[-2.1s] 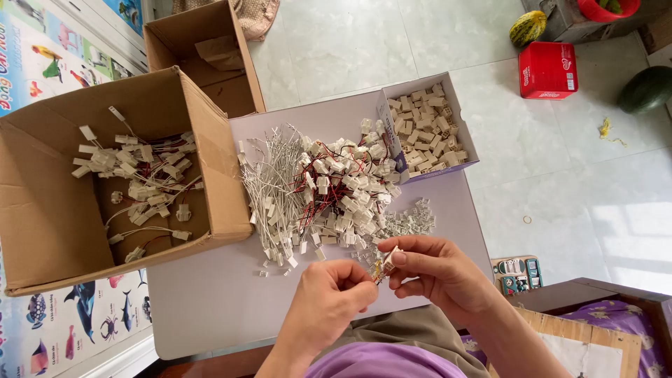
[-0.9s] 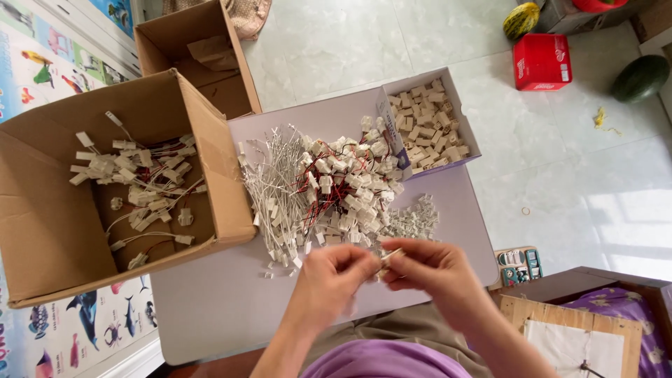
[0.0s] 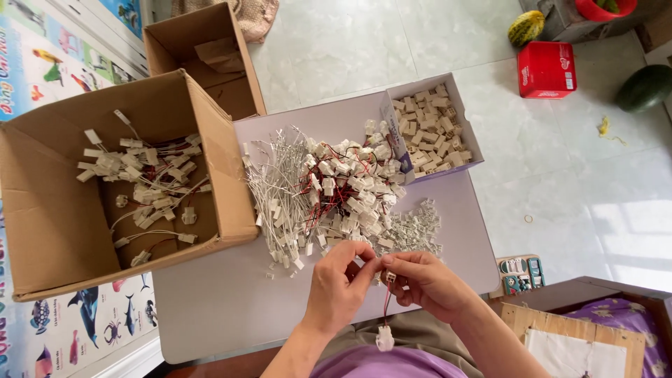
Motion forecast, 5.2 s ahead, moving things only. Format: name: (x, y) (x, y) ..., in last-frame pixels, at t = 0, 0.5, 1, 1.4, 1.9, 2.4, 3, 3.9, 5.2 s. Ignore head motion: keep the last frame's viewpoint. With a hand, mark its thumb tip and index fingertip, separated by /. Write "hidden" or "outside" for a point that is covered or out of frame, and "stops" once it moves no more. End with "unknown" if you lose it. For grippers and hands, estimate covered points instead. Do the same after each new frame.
cream plastic connector housing: (391, 276) (384, 270) (385, 262) (377, 267) (355, 284) (350, 303) (364, 289) (388, 265) (374, 262)
red and black wire with white plug: (385, 315) (372, 305) (367, 278) (360, 294) (352, 312) (364, 330) (372, 319) (384, 299) hidden
white wire with small plug: hidden hidden hidden hidden (285, 241) (315, 269) (317, 254) (360, 255) (369, 270)
left hand: (377, 261)/(369, 258) (374, 271)/(375, 257) (380, 273)/(377, 256) (375, 277)/(372, 258) (291, 250)/(285, 259) (305, 261)/(316, 261) (306, 235)/(314, 231) (350, 265)/(361, 272) (365, 271)/(373, 288)
right hand: (389, 258)/(376, 270) (389, 255)/(382, 260) (393, 250)/(392, 255) (382, 255)/(383, 261) (346, 262)/(344, 279) (331, 284)/(328, 299) (333, 301)/(334, 318) (379, 239)/(368, 248) (378, 245)/(370, 243)

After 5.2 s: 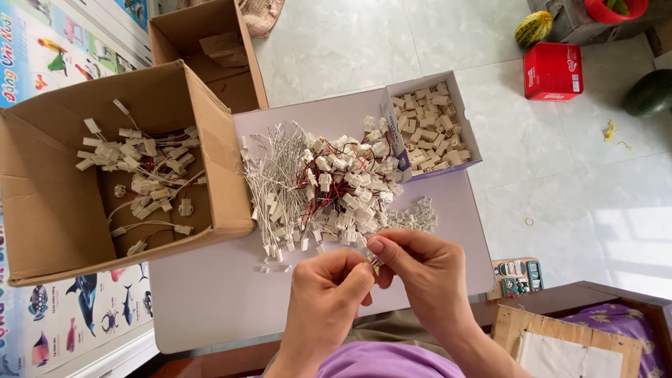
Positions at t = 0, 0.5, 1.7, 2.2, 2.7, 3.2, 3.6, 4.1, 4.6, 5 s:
cream plastic connector housing: (375, 259) hidden hidden (393, 264) (379, 245) (379, 250) (370, 264) hidden hidden hidden
red and black wire with white plug: hidden hidden hidden (373, 287) (352, 262) (350, 268) (345, 279) hidden hidden hidden
white wire with small plug: (370, 267) hidden (398, 281) (374, 310) (356, 260) (355, 263) (350, 274) hidden hidden hidden
red and black wire with white plug: hidden hidden hidden hidden hidden hidden hidden (315, 198) (299, 194) (308, 206)
left hand: (365, 268)/(373, 285) (374, 264)/(371, 277) (364, 264)/(358, 259) (381, 257)/(379, 241) (375, 260)/(370, 242) (375, 264)/(373, 245) (366, 273)/(365, 259) (320, 197)/(312, 202) (303, 207)/(303, 206) (305, 218)/(309, 222)
right hand: (379, 242)/(371, 240) (376, 244)/(370, 241) (423, 236)/(412, 240) (392, 244)/(383, 254) (397, 232)/(392, 237) (391, 237)/(391, 245) (377, 250)/(374, 259) (396, 221)/(388, 225) (415, 164)/(425, 126) (421, 170)/(408, 133)

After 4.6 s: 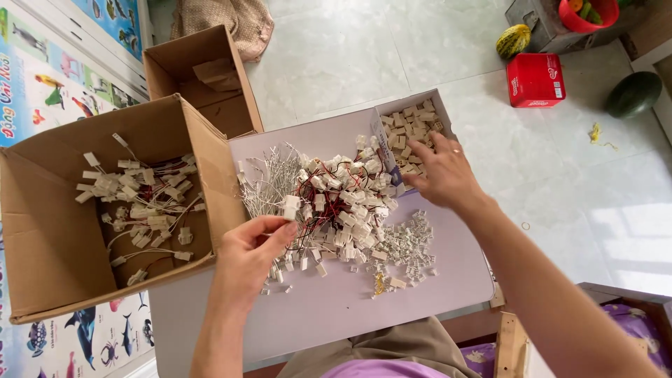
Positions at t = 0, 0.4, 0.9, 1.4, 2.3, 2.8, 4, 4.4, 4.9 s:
red and black wire with white plug: (290, 215) (299, 227) (304, 229) (302, 240) (350, 297) (344, 296) (355, 286) (360, 295) (353, 265)
handful of cream connector housings: hidden (415, 150) (411, 166) (394, 238) (388, 308) (381, 304) hidden hidden (382, 288)
left hand: (294, 228)/(295, 226) (297, 239)/(301, 242) (305, 241)/(308, 244) (312, 250)/(313, 244) (332, 303)/(351, 274) (339, 275)/(345, 270) (347, 280)/(345, 269) (344, 289)/(335, 247) (349, 273)/(354, 267)
right hand: (404, 178)/(412, 140) (411, 183)/(396, 147) (410, 163)/(400, 155) (384, 209)/(373, 220) (357, 292)/(356, 307) (350, 272)/(346, 284) (360, 259)/(353, 264) (351, 269)/(346, 276) (364, 252)/(355, 255)

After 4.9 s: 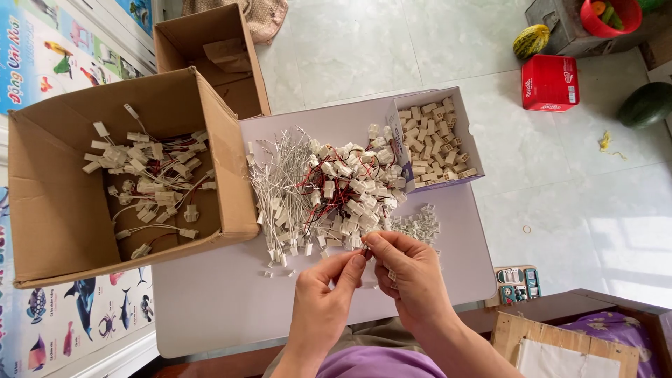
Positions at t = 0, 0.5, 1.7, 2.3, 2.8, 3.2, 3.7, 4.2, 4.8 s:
red and black wire with white plug: (364, 252) (353, 264) (368, 260) (367, 262) (365, 258) (362, 260) (358, 275) (380, 280) (368, 291)
handful of cream connector housings: (393, 276) (388, 269) (410, 272) (409, 276) (401, 280) (400, 283) (414, 281) (426, 280) (417, 282)
cream plastic connector housing: hidden (377, 247) (387, 251) (379, 255) (372, 257) (368, 256) (383, 251) (400, 264) (388, 264)
left hand: (361, 259)/(366, 255) (345, 268)/(353, 278) (361, 265)/(368, 270) (363, 272)/(355, 278) (365, 266)/(363, 275) (359, 266)/(365, 277) (357, 257)/(364, 265) (358, 258)/(355, 255) (377, 257)/(379, 242)
right hand: (376, 239)/(367, 242) (393, 247)/(369, 237) (393, 237)/(384, 236) (390, 239)/(378, 240) (381, 246)/(370, 240) (383, 245)/(373, 240) (390, 242)/(384, 245) (408, 244)/(399, 249) (392, 247)/(380, 256)

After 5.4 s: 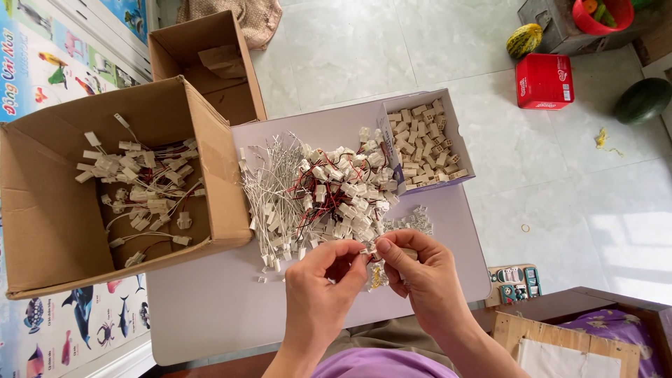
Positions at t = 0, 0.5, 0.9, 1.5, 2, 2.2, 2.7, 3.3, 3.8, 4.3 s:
red and black wire with white plug: (362, 264) (359, 283) (357, 299) (354, 271) (355, 276) (359, 281) (356, 295) (354, 309) (319, 312) (327, 314)
handful of cream connector housings: (407, 257) (405, 258) (405, 256) (405, 253) (403, 283) (406, 292) (407, 300) hidden hidden hidden
cream plastic connector housing: (375, 255) (372, 254) (373, 273) (369, 257) (372, 264) (373, 270) (371, 283) (365, 285) (326, 290) (331, 295)
white wire with small plug: hidden hidden hidden hidden hidden hidden hidden (278, 257) (301, 257) (270, 247)
left hand: (364, 258)/(361, 249) (365, 253)/(366, 248) (359, 255)/(363, 244) (368, 271)/(362, 253) (368, 275)/(365, 258) (368, 278)/(365, 262) (366, 294)/(366, 280) (281, 263)/(279, 260) (301, 256)/(308, 260) (312, 258)/(317, 260)
right hand: (386, 243)/(381, 246) (384, 245)/(379, 248) (378, 250)/(368, 260) (386, 243)/(384, 247) (384, 245)/(389, 256) (383, 250)/(388, 261) (383, 270)/(390, 279) (366, 263)/(362, 280) (314, 269)/(311, 280) (319, 272)/(324, 279)

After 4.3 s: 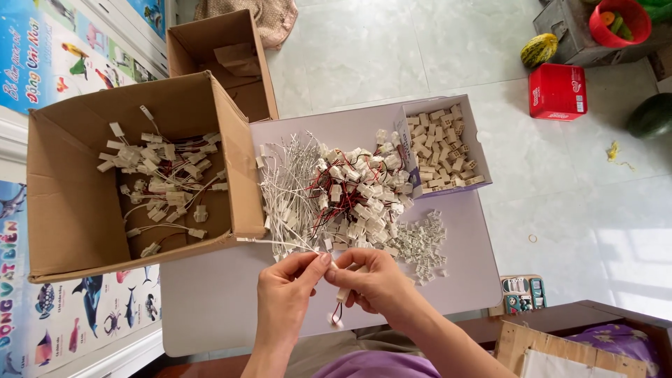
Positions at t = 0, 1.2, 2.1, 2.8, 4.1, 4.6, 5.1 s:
red and black wire with white plug: (338, 312) (376, 289) (365, 291) (374, 274) (363, 280) (367, 271) (372, 270)
cream plastic connector housing: (342, 294) (386, 271) (380, 269) (387, 260) (375, 272) (377, 265) (372, 267)
white wire with small plug: (284, 244) (360, 259) (357, 258) (369, 277) (334, 308) (341, 298) (347, 290)
left hand: (325, 257)/(328, 258) (358, 264)/(362, 263) (357, 267)/(360, 267) (368, 286)/(367, 288) (356, 288)/(352, 295) (366, 274)/(369, 278) (363, 273)/(359, 281)
right hand: (332, 270)/(335, 277) (377, 243)/(369, 254) (375, 246)/(365, 253) (389, 236)/(378, 255) (372, 259)/(367, 266) (384, 245)/(376, 254) (373, 252)/(369, 252)

